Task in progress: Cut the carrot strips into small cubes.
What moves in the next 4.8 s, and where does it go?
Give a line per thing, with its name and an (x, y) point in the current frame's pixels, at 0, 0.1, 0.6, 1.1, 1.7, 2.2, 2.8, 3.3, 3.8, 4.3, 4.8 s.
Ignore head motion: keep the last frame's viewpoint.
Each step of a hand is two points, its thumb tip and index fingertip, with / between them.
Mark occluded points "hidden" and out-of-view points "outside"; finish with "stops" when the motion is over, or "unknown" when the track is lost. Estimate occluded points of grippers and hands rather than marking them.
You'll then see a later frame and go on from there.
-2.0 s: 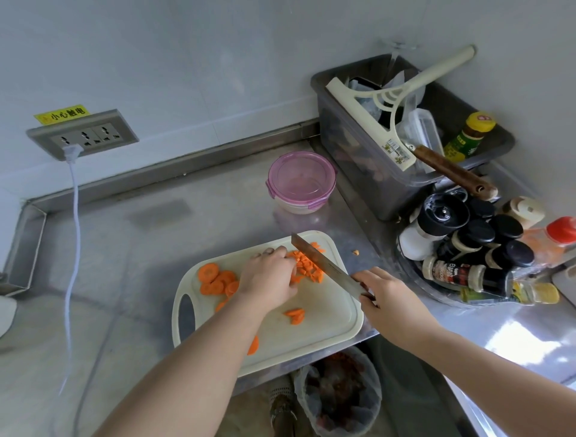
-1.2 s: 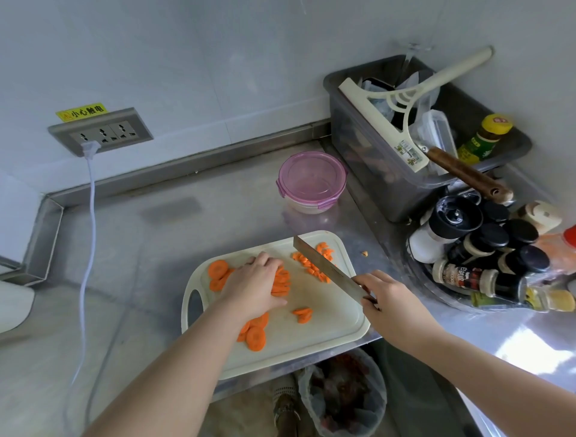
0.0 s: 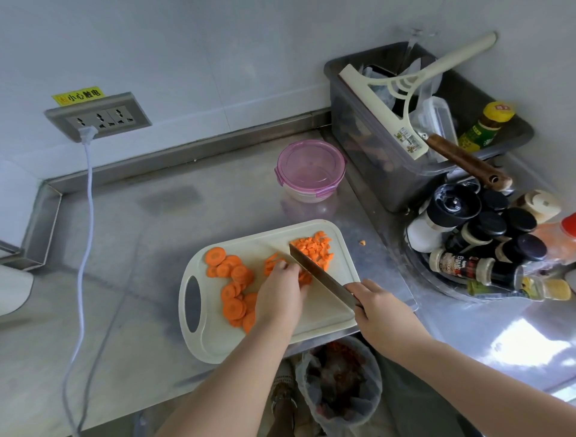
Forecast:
kitchen knife with black handle: (329, 282) (330, 283) (328, 286) (327, 283) (327, 282) (327, 288) (324, 289) (320, 290) (336, 271) (364, 259) (348, 258)
left hand: (306, 278)/(300, 269) (306, 281)/(300, 269) (297, 274)/(297, 269) (305, 280)/(302, 273) (303, 279)/(300, 274) (297, 273)/(299, 272) (295, 272)/(297, 270) (292, 273)/(293, 272) (309, 274)/(307, 269) (297, 261)/(295, 234) (260, 256)/(268, 232)
right hand: (357, 296)/(339, 282) (356, 299)/(338, 283) (354, 304)/(336, 285) (356, 308)/(337, 284) (361, 319)/(341, 296) (363, 318)/(340, 292) (365, 324)/(343, 300) (359, 329)/(339, 305) (378, 305)/(357, 287) (395, 291)/(383, 282) (381, 296)/(366, 276)

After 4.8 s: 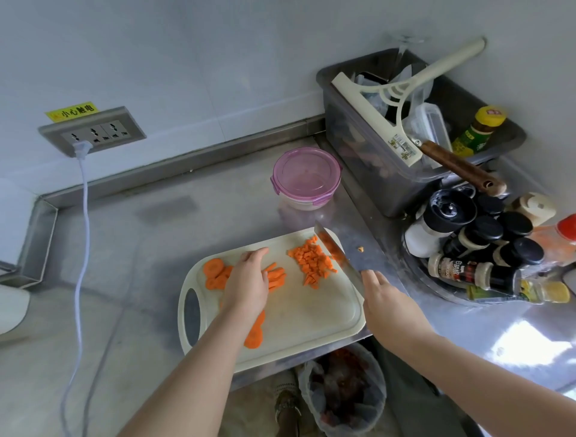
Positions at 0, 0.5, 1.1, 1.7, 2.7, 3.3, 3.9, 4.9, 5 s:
kitchen knife with black handle: (347, 266) (338, 265) (308, 293) (304, 297) (309, 291) (307, 293) (308, 291) (300, 297) (300, 296)
larger bunch of carrot strips: (275, 277) (276, 278) (284, 296) (284, 297) (285, 292) stops
left hand: (258, 266)/(266, 242) (276, 282)/(277, 254) (276, 299)/(261, 270) (280, 313)/(261, 281) (288, 289)/(281, 278) (289, 290)/(282, 285) (290, 291)/(283, 277) (283, 301)/(284, 295) (283, 301)/(282, 294)
right hand: (380, 304)/(365, 283) (366, 291)/(353, 275) (338, 329)/(322, 299) (329, 330)/(316, 302) (339, 325)/(324, 299) (335, 324)/(321, 300) (339, 324)/(320, 297) (340, 335)/(320, 309) (339, 335)/(319, 310)

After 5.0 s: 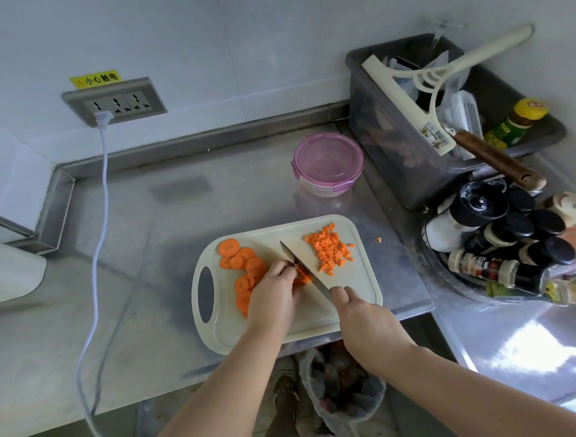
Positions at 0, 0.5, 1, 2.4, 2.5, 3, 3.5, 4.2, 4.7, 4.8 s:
kitchen knife with black handle: (316, 281) (314, 281) (323, 269) (310, 285) (310, 285) (309, 284) (307, 283) (341, 257) (333, 266) (333, 265)
left hand: (297, 285)/(297, 278) (297, 281)/(298, 272) (304, 280)/(299, 277) (292, 275)/(290, 271) (290, 276)/(291, 273) (291, 277)/(290, 274) (291, 279)/(292, 276) (308, 273)/(303, 257) (263, 226)/(282, 217) (286, 234)/(313, 241)
right hand: (355, 322)/(335, 296) (355, 323)/(333, 294) (359, 308)/(342, 289) (346, 323)/(328, 299) (348, 326)/(328, 301) (344, 331)/(327, 298) (348, 326)/(326, 296) (369, 290)/(361, 278) (403, 324)/(361, 281) (404, 320)/(361, 279)

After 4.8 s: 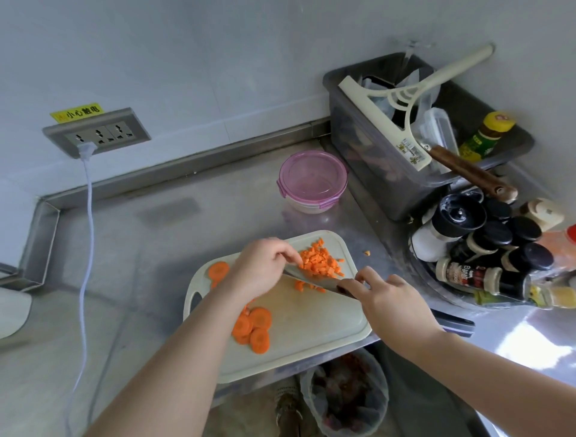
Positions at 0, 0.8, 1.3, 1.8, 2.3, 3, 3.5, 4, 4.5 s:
kitchen knife with black handle: (324, 283) (322, 276) (306, 283) (301, 283) (307, 280) (305, 278) (306, 274) (307, 275) (318, 282)
stack of round carrot slices: (218, 270) (218, 270) (218, 270) (218, 270) (218, 270) (218, 270) (237, 273) (214, 265) (270, 307)
left hand: (275, 256)/(301, 261) (231, 265)/(249, 256) (245, 326)/(245, 310) (232, 335)/(232, 313) (269, 312)/(269, 293) (241, 317)/(240, 310) (236, 284)/(241, 265) (223, 265)/(222, 261) (265, 320)/(269, 307)
right hand: (396, 334)/(351, 295) (348, 287)/(331, 274) (328, 295)/(316, 289) (325, 297)/(317, 299) (332, 297)/(323, 298) (330, 294)/(317, 293) (332, 291)/(319, 291) (333, 289)/(322, 291) (342, 296)/(332, 297)

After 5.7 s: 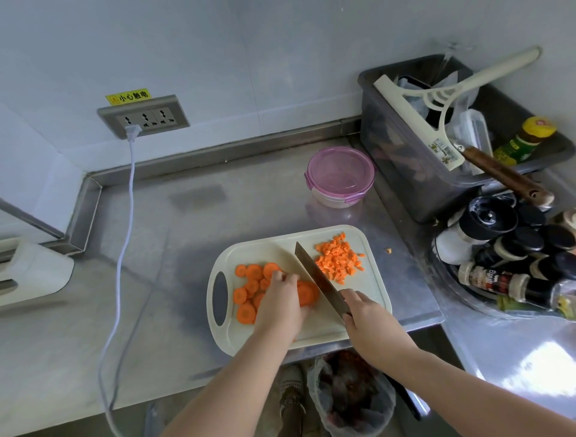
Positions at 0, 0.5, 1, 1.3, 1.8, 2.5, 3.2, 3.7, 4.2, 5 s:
kitchen knife with black handle: (327, 287) (326, 287) (336, 280) (332, 280) (334, 280) (327, 277) (325, 270) (316, 273) (319, 271) (325, 273)
stack of round carrot slices: (306, 293) (308, 290) (307, 289) (307, 289) (307, 289) (309, 280) stops
round carrot slice: hidden hidden (288, 327) (281, 329) (293, 305) (309, 276) stops
left hand: (311, 299)/(296, 269) (313, 287)/(302, 267) (305, 337)/(291, 309) (288, 311)/(279, 310) (285, 312)/(283, 297) (314, 278)/(305, 263) (303, 272)/(299, 263) (307, 271)/(301, 268) (304, 271)/(300, 266) (299, 264)/(296, 256)
right hand: (344, 307)/(334, 286) (344, 308)/(335, 286) (357, 299)/(347, 282) (352, 298)/(343, 280) (354, 297)/(343, 278) (346, 303)/(338, 281) (354, 307)/(339, 282) (348, 323)/(333, 288) (353, 322)/(336, 286) (357, 316)/(336, 286)

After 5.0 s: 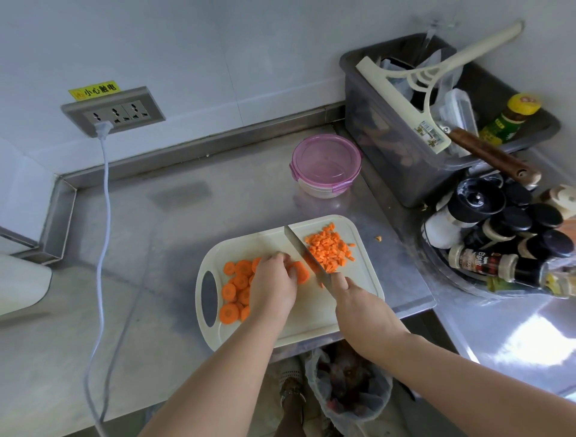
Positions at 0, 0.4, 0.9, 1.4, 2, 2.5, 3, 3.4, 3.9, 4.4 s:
kitchen knife with black handle: (315, 266) (324, 307) (334, 314) (364, 265) (361, 263) (359, 269) (356, 287) (355, 295) (357, 294) (350, 303)
few short carrot strips: hidden (317, 300) (317, 300) (317, 300) (322, 296) (324, 293) (323, 293) (324, 292) (324, 289) (320, 289)
left hand: (289, 258)/(286, 250) (268, 242)/(273, 239) (321, 284)/(322, 281) (308, 263)/(318, 255) (324, 285)/(325, 279) (326, 294)/(327, 284) (330, 295)/(322, 282) (325, 294)/(321, 288) (329, 285)/(325, 288) (323, 289)/(316, 288)
right hand: (350, 307)/(327, 278) (403, 346)/(358, 313) (404, 346)/(365, 318) (391, 289)/(373, 274) (385, 283)/(369, 269) (384, 291)/(367, 274) (380, 304)/(365, 291) (394, 324)/(375, 308) (395, 321)/(373, 302) (392, 337)/(370, 311)

